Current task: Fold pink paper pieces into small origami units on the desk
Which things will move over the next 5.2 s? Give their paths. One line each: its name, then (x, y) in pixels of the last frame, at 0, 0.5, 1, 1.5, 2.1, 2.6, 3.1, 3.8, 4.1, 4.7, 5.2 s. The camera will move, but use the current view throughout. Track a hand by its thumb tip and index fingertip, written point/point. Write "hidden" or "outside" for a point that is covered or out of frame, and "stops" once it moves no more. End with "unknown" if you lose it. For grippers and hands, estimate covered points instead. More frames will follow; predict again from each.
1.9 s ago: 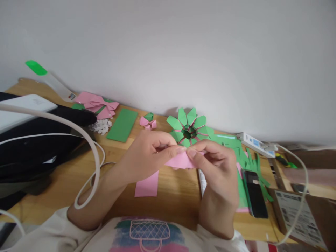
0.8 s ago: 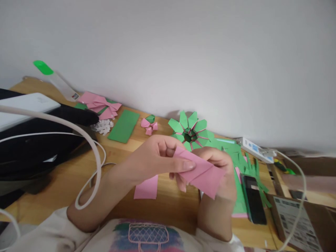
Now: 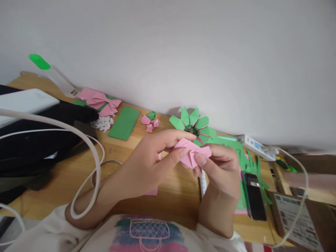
small pink origami unit: (192, 152) (189, 158) (187, 151) (191, 148) (202, 151) (195, 150) (193, 154) (194, 153) (191, 158) (186, 153) (187, 152)
left hand: (184, 147)/(197, 141) (189, 152)/(200, 144) (192, 160)/(197, 124) (189, 155)/(193, 124) (187, 158)/(209, 144) (190, 155)/(196, 149) (187, 151)/(189, 163) (192, 156)/(191, 159) (186, 154)/(184, 164) (184, 149)/(182, 161) (188, 147)/(183, 160)
right hand: (193, 155)/(196, 171) (187, 161)/(194, 177) (196, 157)/(201, 182) (190, 155)/(189, 158) (197, 164)/(201, 154) (197, 158)/(195, 156) (190, 159)/(195, 162) (194, 158)/(197, 163) (201, 141)/(197, 160) (191, 149)/(191, 155) (194, 148)/(191, 155)

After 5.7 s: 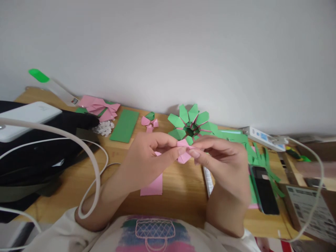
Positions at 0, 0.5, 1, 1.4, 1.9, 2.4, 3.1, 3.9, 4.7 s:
small pink origami unit: (184, 151) (185, 154) (185, 150) (187, 150) (188, 155) (189, 157) (187, 156) (184, 157) (145, 147)
left hand: (186, 149)/(185, 157) (187, 148)/(188, 160) (186, 148)/(184, 158) (183, 146)/(193, 149) (184, 152)/(194, 146) (188, 153)/(192, 152) (187, 148)/(193, 156) (185, 148)/(188, 160) (145, 147)/(145, 143)
right hand: (189, 151)/(189, 152) (190, 151)/(191, 154) (194, 147)/(193, 158) (196, 146)/(192, 153) (195, 154)/(194, 159) (195, 153)/(194, 158) (195, 156)/(193, 157) (189, 153)/(188, 156) (152, 148)/(148, 152)

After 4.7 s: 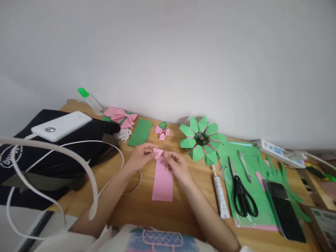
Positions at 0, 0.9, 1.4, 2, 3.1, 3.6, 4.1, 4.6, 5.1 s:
small pink origami unit: (158, 153) (156, 139) (156, 139) (156, 139) (156, 139) hidden hidden hidden hidden
pink rectangular paper sheet: (163, 180) (163, 180) (164, 181) (165, 181) (173, 188) (197, 138) (198, 146) (198, 152) (198, 152)
left hand: (158, 153)/(158, 149) (155, 174)/(157, 171) (157, 187)/(162, 181) (156, 195)/(162, 184) (168, 172)/(170, 167) (200, 145)/(195, 140) (196, 152)/(195, 134) (195, 151)/(191, 142) (196, 150)/(191, 142)
right hand: (165, 154)/(161, 158) (159, 196)/(165, 172) (161, 190)/(166, 171) (156, 202)/(165, 172) (188, 177)/(185, 175) (210, 145)/(198, 153) (209, 144)/(206, 147) (210, 151)/(213, 148) (210, 149)/(213, 149)

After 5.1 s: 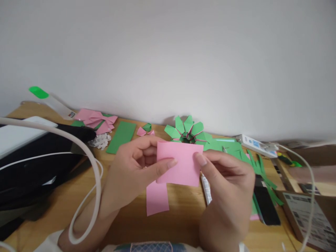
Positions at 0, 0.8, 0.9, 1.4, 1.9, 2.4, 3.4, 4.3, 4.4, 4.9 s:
pink rectangular paper sheet: (180, 164) (180, 165) (179, 166) (180, 158) (180, 166) (186, 187) (219, 184) (214, 176) (201, 177) (192, 212)
left hand: (177, 160)/(172, 150) (167, 144)/(166, 151) (166, 143)/(165, 153) (176, 149)/(178, 150) (176, 156)/(176, 156) (192, 187)/(186, 166) (228, 186)/(216, 174) (183, 158)/(190, 169) (180, 159)/(185, 173) (182, 175)/(183, 193)
right hand: (194, 156)/(196, 158) (194, 157)/(196, 159) (194, 157)/(196, 159) (194, 150)/(193, 159) (198, 158)/(193, 166) (219, 179)/(206, 176) (239, 176)/(250, 187) (227, 177)/(236, 187) (211, 180)/(214, 191) (207, 186)/(203, 200)

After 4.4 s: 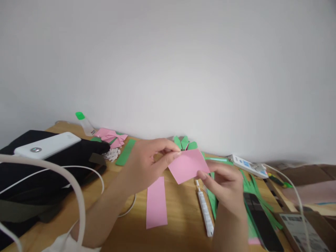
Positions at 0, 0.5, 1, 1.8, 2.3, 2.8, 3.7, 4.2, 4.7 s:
pink rectangular paper sheet: (188, 165) (183, 186) (183, 189) (188, 177) (180, 153) (175, 166) (181, 173) (177, 174) (177, 173)
left hand: (176, 151)/(178, 159) (177, 165)/(178, 177) (178, 171)/(177, 183) (175, 166)/(181, 150) (174, 154)/(177, 146) (179, 164)/(180, 150) (176, 155)/(179, 159) (174, 159)/(178, 159) (177, 161)/(180, 160)
right hand: (196, 171)/(197, 177) (191, 169)/(189, 177) (192, 170)/(192, 178) (199, 162)/(201, 167) (185, 162)/(182, 169) (181, 171)/(188, 179) (189, 176)/(198, 187) (182, 164)/(181, 163) (183, 165)/(182, 166)

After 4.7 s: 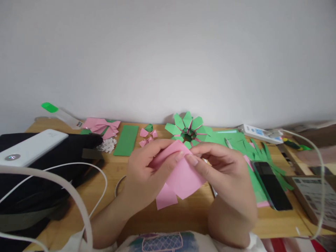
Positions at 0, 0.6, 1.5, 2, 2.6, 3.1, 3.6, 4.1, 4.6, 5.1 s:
pink rectangular paper sheet: (181, 169) (180, 168) (178, 168) (176, 171) (182, 160) (178, 171) (179, 181) (177, 176) (186, 173) (181, 159)
left hand: (179, 152)/(183, 150) (179, 153)/(184, 149) (173, 146)/(173, 151) (169, 143)/(169, 151) (170, 142)/(170, 146) (164, 146)/(170, 150) (176, 153)/(182, 162) (172, 152)/(179, 162) (164, 150)/(169, 156) (169, 143)/(170, 146)
right hand: (188, 157)/(187, 160) (186, 157)/(188, 158) (182, 157)/(184, 165) (180, 158)/(181, 165) (191, 150)/(192, 155) (189, 155)/(187, 158) (188, 156)/(187, 159) (209, 154)/(209, 155) (205, 158)/(203, 162) (193, 153)/(193, 143)

